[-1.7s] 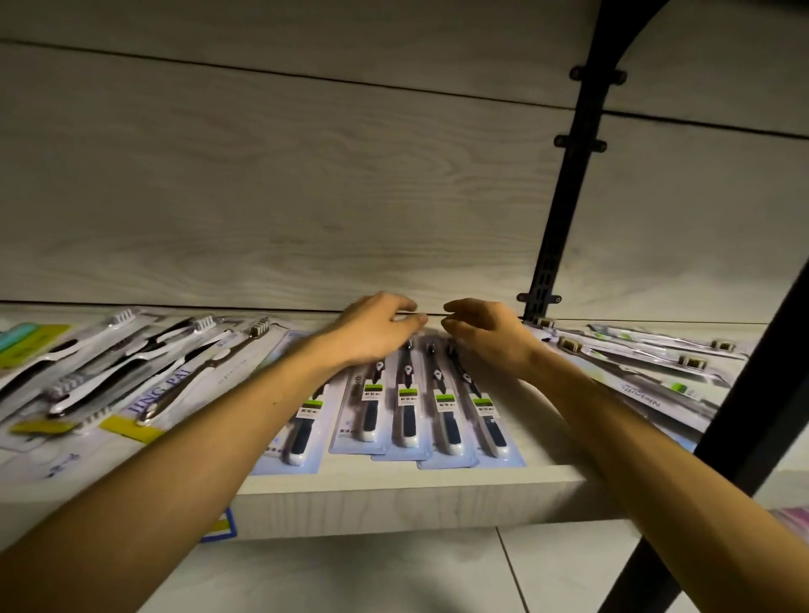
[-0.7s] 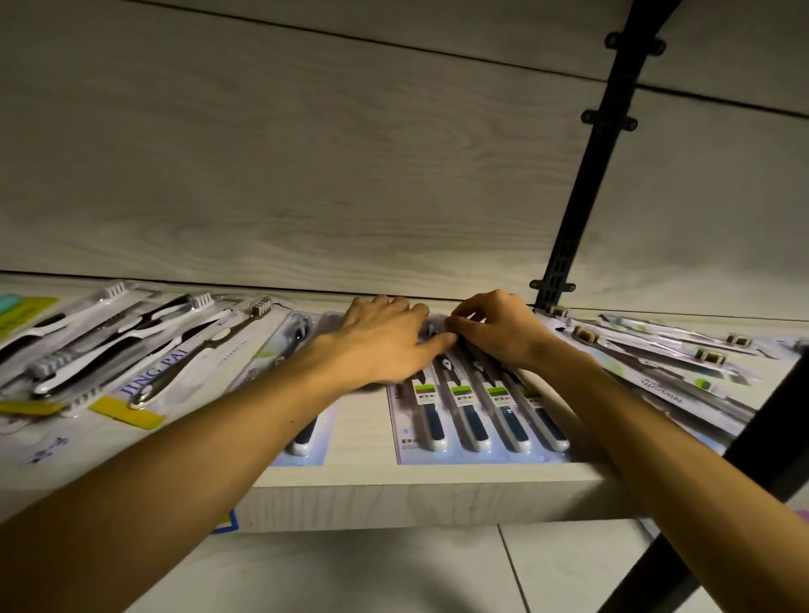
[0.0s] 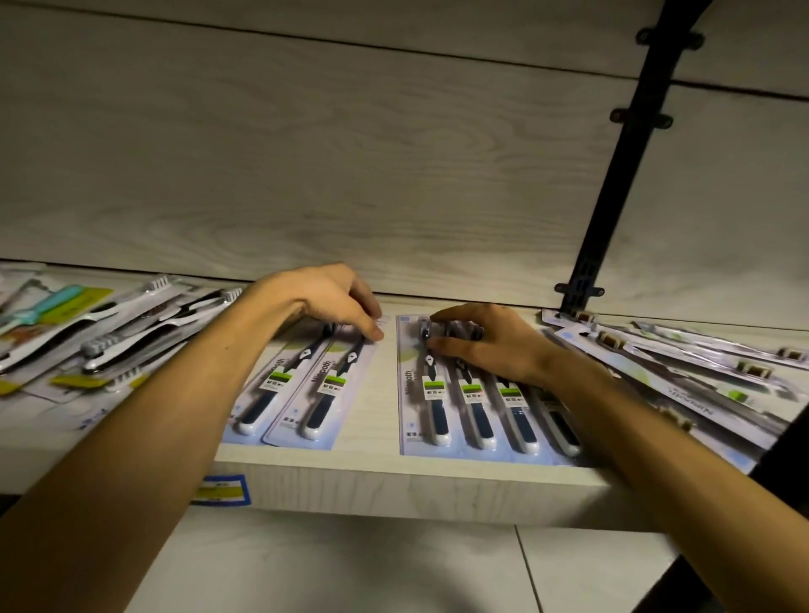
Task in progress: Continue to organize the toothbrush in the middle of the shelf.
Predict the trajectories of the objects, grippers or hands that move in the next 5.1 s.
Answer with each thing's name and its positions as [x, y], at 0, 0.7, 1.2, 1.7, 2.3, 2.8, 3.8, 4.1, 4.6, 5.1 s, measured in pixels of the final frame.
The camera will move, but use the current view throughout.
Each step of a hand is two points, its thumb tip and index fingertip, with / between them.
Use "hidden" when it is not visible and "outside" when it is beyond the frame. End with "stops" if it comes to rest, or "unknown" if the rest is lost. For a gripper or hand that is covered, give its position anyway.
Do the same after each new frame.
blue toothbrush pack: [278, 379] [278, 379] [301, 381] [365, 373] [366, 367] [368, 363] [331, 363] stops
blue toothbrush pack: [332, 384] [402, 383] [394, 380] [394, 380] [390, 380] [401, 357] [364, 366] stops
blue toothbrush pack: [434, 388] [434, 388] [434, 388] [434, 388] [427, 379] [429, 379] [395, 369] stops
blue toothbrush pack: [473, 392] [473, 392] [473, 392] [473, 392] [463, 380] [465, 384] [428, 372] stops
blue toothbrush pack: [512, 394] [512, 394] [512, 394] [512, 394] [501, 389] [493, 362] [462, 377] stops
blue toothbrush pack: [551, 404] [551, 404] [551, 404] [551, 404] [537, 397] [519, 358] [517, 390] [517, 390] [517, 390] hidden
brown Niepoth toothbrush pack: hidden hidden hidden hidden hidden hidden hidden hidden [680, 402] [716, 420]
brown Niepoth toothbrush pack: hidden hidden hidden hidden hidden hidden [650, 346] [650, 346] [663, 352] [696, 369]
brown Niepoth toothbrush pack: hidden hidden hidden hidden hidden hidden outside outside outside [788, 361]
left hand: [378, 340]/[380, 321] [416, 328]/[414, 304] [354, 333]/[362, 318] [401, 325]/[395, 318] [439, 359]/[424, 320] [444, 391]/[442, 348] outside/[788, 559] outside [743, 365]/[663, 343] [799, 381]/[712, 341]
right hand: [431, 337]/[429, 318] [442, 324]/[436, 316] [442, 322]/[437, 314] [439, 319]/[436, 315] [465, 314]/[471, 298] [474, 377]/[462, 359] outside outside outside outside/[798, 363]

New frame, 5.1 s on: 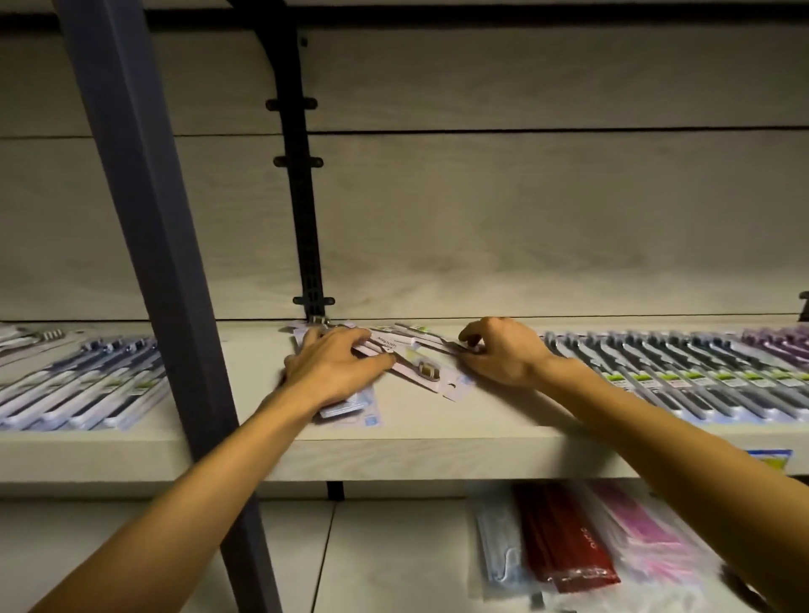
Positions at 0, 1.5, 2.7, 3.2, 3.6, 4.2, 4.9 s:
brown Niepoth toothbrush pack: [341, 394] [384, 371] [402, 375] [419, 383] stops
brown Niepoth toothbrush pack: [402, 358] [430, 371] [506, 342] [501, 351] [505, 345] [492, 351] [484, 377]
brown Niepoth toothbrush pack: [442, 341] [484, 348] [500, 358] stops
left hand: [390, 354]/[372, 331] [372, 290]/[373, 279] [428, 307]/[428, 293] [453, 330]/[452, 322] [443, 321]/[451, 314] [448, 330]/[458, 328] [440, 309]/[446, 284]
right hand: [458, 352]/[463, 343] [450, 330]/[453, 319] [505, 329]/[498, 308] [510, 338]/[512, 330] [555, 339]/[546, 336] [520, 318]/[541, 339] [464, 313]/[463, 303]

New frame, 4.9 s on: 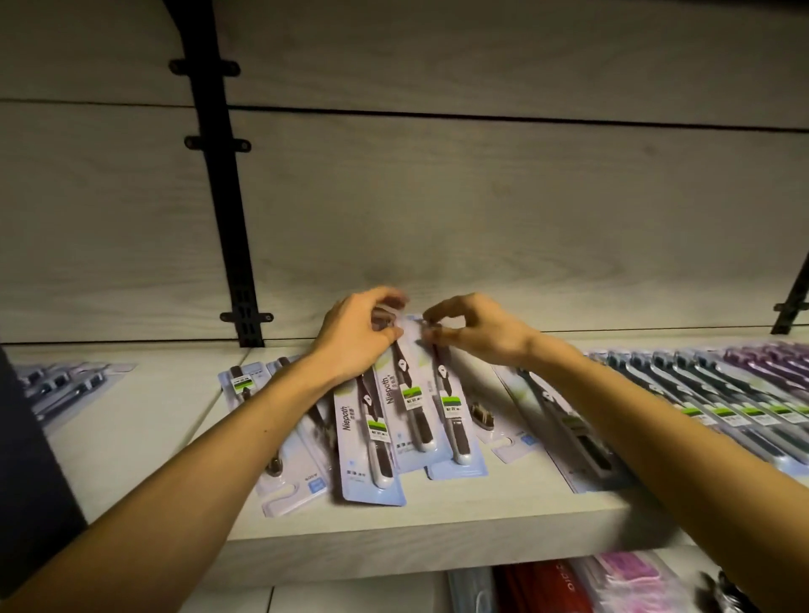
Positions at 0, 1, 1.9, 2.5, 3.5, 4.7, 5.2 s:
brown Niepoth toothbrush pack: [377, 427] [378, 438] [378, 438] [378, 438] [378, 438] [378, 426] [394, 424]
brown Niepoth toothbrush pack: [411, 396] [385, 389] [401, 398] [401, 398] [430, 421] [435, 406] [435, 417]
brown Niepoth toothbrush pack: [451, 404] [415, 387] [456, 416] [455, 416] [457, 421] [469, 414] [469, 414]
brown Niepoth toothbrush pack: [478, 407] [475, 375] [493, 377] [492, 422] [498, 426] [510, 425] [510, 425]
left hand: [399, 330]/[407, 300] [397, 327]/[393, 319] [432, 356]/[420, 350] [434, 351]/[423, 340] [426, 366]/[422, 340] [355, 378]/[335, 370] [396, 363]/[390, 351]
right hand: [427, 336]/[426, 322] [475, 364]/[478, 377] [510, 344]/[532, 351] [444, 353]/[444, 357] [454, 362]/[443, 348] [416, 359]/[411, 342] [412, 369]/[411, 363]

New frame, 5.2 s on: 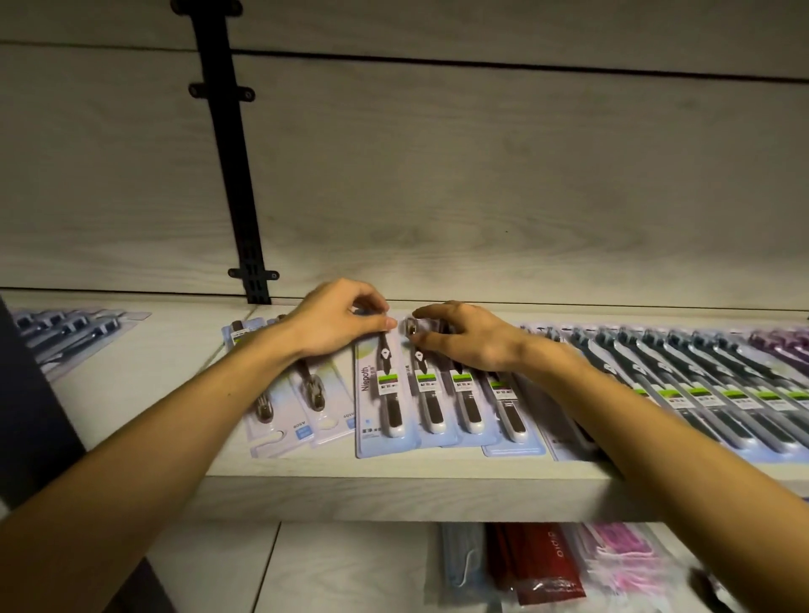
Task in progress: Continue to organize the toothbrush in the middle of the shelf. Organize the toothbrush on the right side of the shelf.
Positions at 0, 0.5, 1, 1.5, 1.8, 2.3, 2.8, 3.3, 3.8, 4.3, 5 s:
brown Niepoth toothbrush pack: [257, 388] [257, 388] [257, 388] [257, 388] [257, 388] [270, 370] [282, 352] [294, 335] [366, 362] [376, 349] [331, 355]
brown Niepoth toothbrush pack: [307, 377] [307, 377] [325, 372] [302, 364] [320, 372] [325, 338] [380, 364] [421, 345] [477, 346] [446, 354] [392, 354]
brown Niepoth toothbrush pack: [387, 383] [386, 403] stops
left hand: [395, 326]/[390, 314] [329, 305]/[301, 287] [367, 322]/[337, 300] [344, 305]/[340, 309] [385, 311]/[343, 335] [375, 286]/[367, 283] [330, 284]/[313, 282] [299, 310]/[315, 295] [379, 350]/[410, 335] [365, 322]/[347, 316] [322, 295]/[321, 283]
right hand: [410, 332]/[412, 326] [415, 326]/[417, 307] [415, 332]/[416, 310] [420, 332]/[419, 311] [424, 332]/[423, 311] [435, 308]/[431, 298] [460, 304]/[454, 290] [466, 341]/[465, 318] [478, 343]/[487, 321] [441, 356]/[448, 339] [370, 363]/[389, 343]

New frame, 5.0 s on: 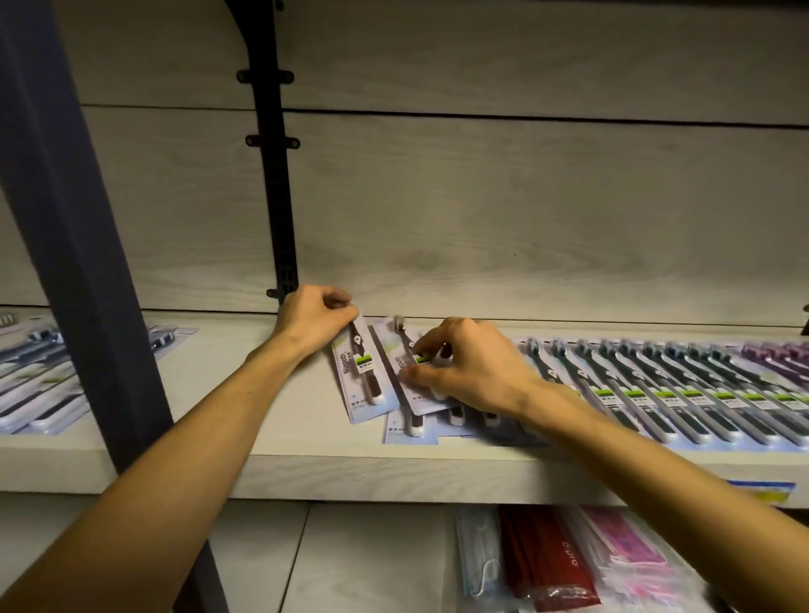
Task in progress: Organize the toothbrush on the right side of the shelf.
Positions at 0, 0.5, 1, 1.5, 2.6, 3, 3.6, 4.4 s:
brown Niepoth toothbrush pack: [362, 363] [354, 372] [344, 382] [345, 387] [372, 366] [371, 370] [357, 382] [357, 382]
brown Niepoth toothbrush pack: [417, 360] [405, 368] [379, 390] [381, 393] [395, 367] [396, 370] [386, 385] [386, 385]
brown Niepoth toothbrush pack: [413, 411] [413, 411] [413, 411] [413, 411] [421, 387] [423, 387] [413, 388] [413, 388]
brown Niepoth toothbrush pack: [454, 404] [454, 404] [454, 404] [449, 381] [450, 387] stops
brown Niepoth toothbrush pack: [485, 388] [485, 388] [485, 388] [483, 386] [473, 368] [475, 372] [471, 387] [471, 387]
brown Niepoth toothbrush pack: [520, 397] [520, 397] [520, 397] [519, 401] [495, 365] [502, 371] [498, 385] [498, 385]
left hand: [351, 311]/[350, 301] [354, 327]/[351, 321] [364, 333]/[368, 327] [400, 344]/[395, 336] [430, 386]/[424, 355] [435, 415]/[424, 369] [426, 459]/[405, 396] outside
right hand: [400, 366]/[414, 351] [408, 342]/[410, 340] [408, 351]/[417, 329] [426, 344]/[440, 320] [439, 372]/[450, 366] [448, 400]/[452, 383] [452, 424]/[456, 393] outside/[50, 595]

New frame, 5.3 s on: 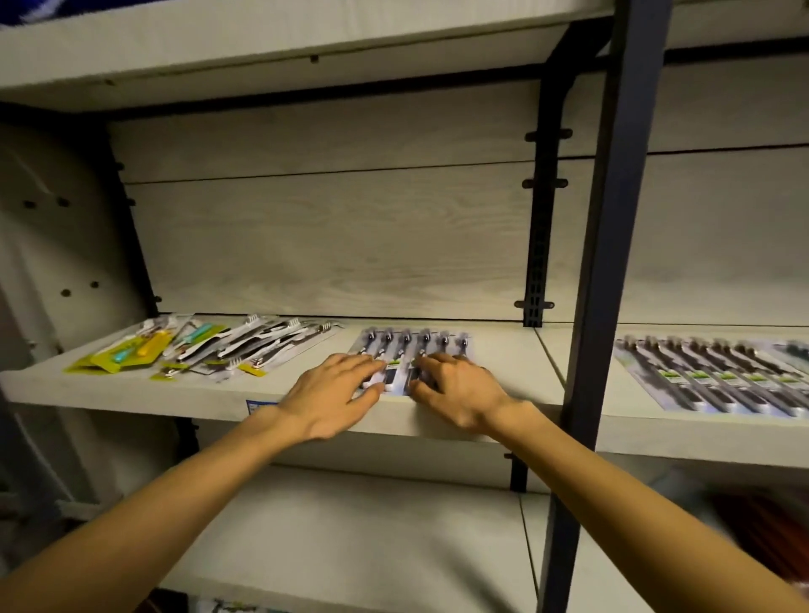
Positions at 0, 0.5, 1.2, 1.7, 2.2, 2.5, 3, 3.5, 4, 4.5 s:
blue toothbrush pack: [363, 353] [414, 354] stops
blue toothbrush pack: [380, 356] [435, 362] [437, 370] stops
blue toothbrush pack: [397, 363] [456, 367] [464, 373] stops
blue toothbrush pack: [418, 363] [477, 363] [492, 373] stops
blue toothbrush pack: [442, 349] [499, 349] [529, 372] [529, 372] [529, 372] [529, 372] [529, 372] [529, 372] [529, 372] hidden
blue toothbrush pack: [463, 348] [519, 349] [563, 379] [563, 379] hidden hidden hidden hidden hidden hidden
brown JING PAI toothbrush pack: [288, 346] [288, 346] [275, 346] [268, 346] [297, 349] [279, 345] stops
black and white JING PAI toothbrush pack: [247, 341] [247, 341] [233, 341] [226, 340] [243, 343] [242, 345] [253, 354] [252, 358] [266, 359] [266, 359]
black and white JING PAI toothbrush pack: hidden hidden hidden [259, 354] [259, 354] [260, 354] [280, 358] [287, 356] stops
left hand: [382, 382]/[385, 355] [440, 378]/[437, 365] [308, 329]/[307, 321] [275, 332]/[269, 326] [295, 324]/[295, 318] [284, 318]/[281, 315] [283, 327]/[282, 321] [291, 333]/[299, 320] [255, 307]/[250, 300] [271, 324]/[278, 314]
right hand: [410, 382]/[419, 369] [472, 368]/[476, 372] [334, 335]/[349, 316] [302, 330]/[321, 329] [322, 332]/[317, 315] [274, 339]/[286, 322] [289, 333]/[310, 334] [331, 334]/[344, 325] [330, 329]/[332, 318] [311, 327]/[316, 321]

